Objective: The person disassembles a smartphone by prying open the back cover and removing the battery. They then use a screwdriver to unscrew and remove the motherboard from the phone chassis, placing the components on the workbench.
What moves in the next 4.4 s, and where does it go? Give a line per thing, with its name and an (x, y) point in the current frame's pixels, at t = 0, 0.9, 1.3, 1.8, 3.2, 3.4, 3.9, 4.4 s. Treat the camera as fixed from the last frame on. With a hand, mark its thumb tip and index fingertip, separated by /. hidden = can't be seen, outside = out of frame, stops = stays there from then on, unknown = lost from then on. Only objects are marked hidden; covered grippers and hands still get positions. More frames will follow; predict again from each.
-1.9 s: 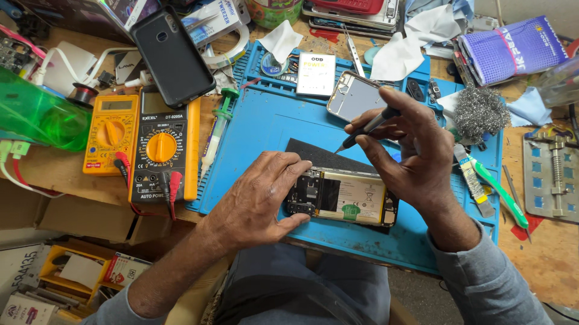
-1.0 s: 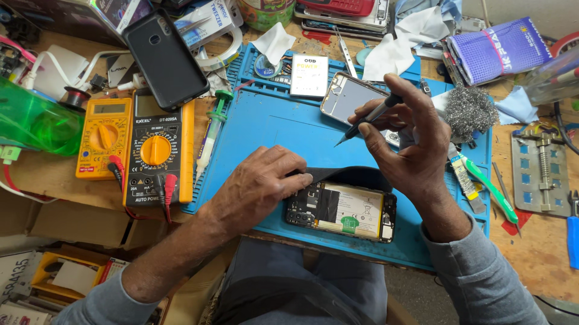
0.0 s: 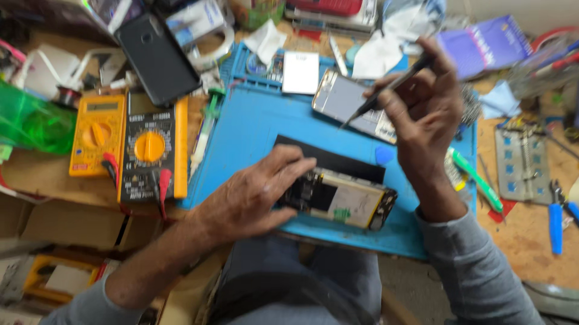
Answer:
opened smartphone with exposed battery: (340, 198) (330, 195) (319, 189) (240, 102) (317, 173) (328, 176) (330, 186) (332, 188)
black precision screwdriver: (385, 92) (388, 94) (389, 95) (323, 130) (409, 105) (400, 109) (362, 131) (334, 143)
black foam pad: (326, 173) (326, 173) (326, 173) (314, 181) (325, 205) stops
left hand: (291, 216)/(310, 161) (291, 217)/(306, 158) (282, 172)/(291, 149) (182, 104)/(180, 84) (283, 153)/(292, 138) (302, 164)/(306, 138) (292, 214)/(294, 139) (295, 210)/(291, 141)
right hand: (380, 95)/(419, 47) (386, 94)/(426, 46) (387, 95)/(427, 49) (317, 171)/(316, 146) (400, 82)/(392, 60) (392, 93)/(402, 41) (357, 131)/(384, 90) (331, 146)/(343, 110)

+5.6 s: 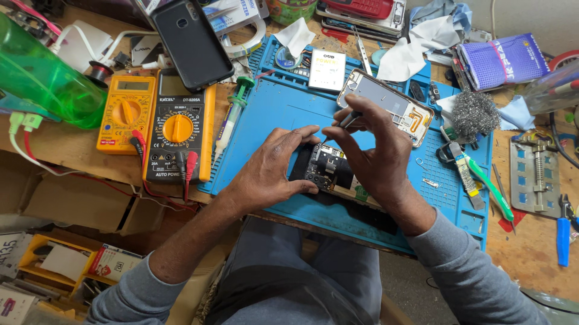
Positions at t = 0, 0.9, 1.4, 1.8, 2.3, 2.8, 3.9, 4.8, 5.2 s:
opened smartphone with exposed battery: (353, 178) (356, 173) (356, 173) (356, 173) (356, 173) (356, 173) (356, 173) (356, 173) (338, 172)
black precision screwdriver: (344, 125) hidden hidden hidden (370, 99) (338, 118) (555, 51) (408, 94) (335, 139)
left hand: (318, 195)/(318, 126) (408, 150)/(427, 130) unknown

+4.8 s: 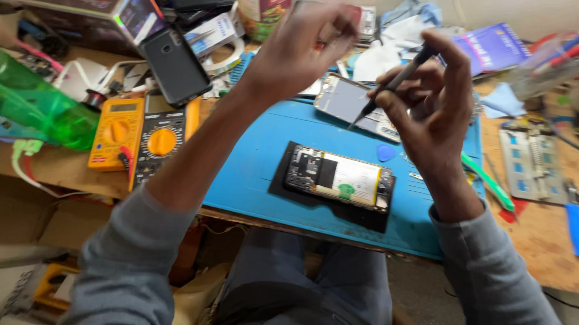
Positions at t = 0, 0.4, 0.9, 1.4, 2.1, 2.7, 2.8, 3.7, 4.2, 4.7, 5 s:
black precision screwdriver: (389, 88) (320, 137) (317, 148) (315, 155) (313, 157) (310, 155) (310, 157) (309, 155) (308, 157) (306, 154) (307, 149)
left hand: (361, 42)/(370, 22) (289, 191)/(298, 133) (286, 185)/(296, 134) (281, 184)/(294, 134) (280, 183)/(293, 134) (308, 170)/(318, 127) (308, 172)/(319, 127) (306, 173)/(320, 128) (307, 173)/(318, 135) (284, 127)/(290, 111) (288, 130)/(294, 124)
right hand: (380, 96)/(429, 44) (314, 154)/(318, 106) (314, 160)/(319, 115) (314, 162)/(317, 122) (304, 173)/(310, 129) (314, 163)/(305, 129) (315, 165)/(306, 129) (313, 172)/(309, 134) (310, 168)/(302, 134) (309, 168)/(293, 122) (311, 162)/(302, 105)

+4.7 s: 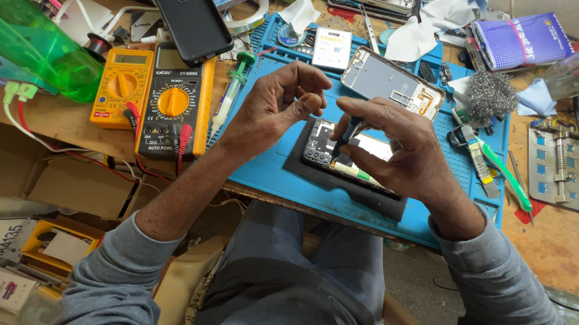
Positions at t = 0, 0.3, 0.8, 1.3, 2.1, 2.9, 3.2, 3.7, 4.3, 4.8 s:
black precision screwdriver: (345, 138) (346, 133) (408, 88) (539, 34) (347, 103) (331, 104) (334, 106) (335, 106) (338, 108) (343, 99)
left hand: (319, 107)/(325, 90) (321, 111)/(328, 105) (353, 139)/(351, 131) (399, 94)/(413, 90) (312, 174)/(328, 98) (318, 148)/(327, 84) (329, 132)/(336, 78) (328, 125)/(343, 76) (327, 122)/(341, 80) (307, 117)/(336, 86)
right hand: (343, 154)/(337, 101) (345, 148)/(349, 83) (398, 102)/(469, 22) (512, 42)/outside (341, 119)/(361, 65) (328, 115)/(327, 61) (332, 117)/(337, 65) (332, 117)/(337, 74) (333, 121)/(344, 69) (335, 125)/(353, 57)

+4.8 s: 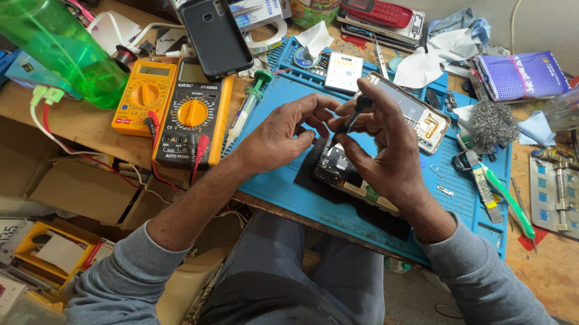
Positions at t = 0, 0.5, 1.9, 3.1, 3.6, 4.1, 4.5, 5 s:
black precision screwdriver: (348, 123) (366, 113) (343, 135) (332, 138) (330, 141) (334, 139) (331, 143) (351, 121)
left hand: (314, 137)/(342, 110) (321, 141)/(335, 126) (309, 191)/(323, 125) (323, 157)/(338, 121) (327, 165)/(335, 126) (323, 157)/(338, 118) (309, 141)/(320, 109) (318, 157)/(320, 149)
right hand: (339, 146)/(359, 86) (355, 128)/(393, 70) (331, 152)/(350, 104) (326, 153)/(337, 103) (322, 158)/(333, 111) (326, 156)/(337, 106) (325, 160)/(336, 104) (341, 134)/(378, 76)

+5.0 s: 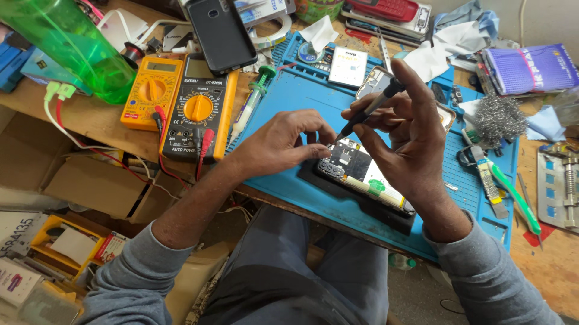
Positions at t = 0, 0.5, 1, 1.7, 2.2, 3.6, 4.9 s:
black precision screwdriver: (365, 113) (534, 51) (382, 120) (361, 130) (354, 134) (359, 126) (365, 125)
left hand: (329, 150)/(330, 142) (412, 113)/(419, 111) (327, 172)/(349, 115) (324, 183)/(343, 125) (333, 155)/(354, 117) (344, 149)/(362, 109) (329, 131)/(342, 106)
right hand: (354, 127)/(396, 66) (504, 66)/outside (374, 127)/(405, 77) (348, 146)/(367, 102) (345, 150)/(354, 108) (350, 150)/(362, 98) (353, 143)/(378, 84)

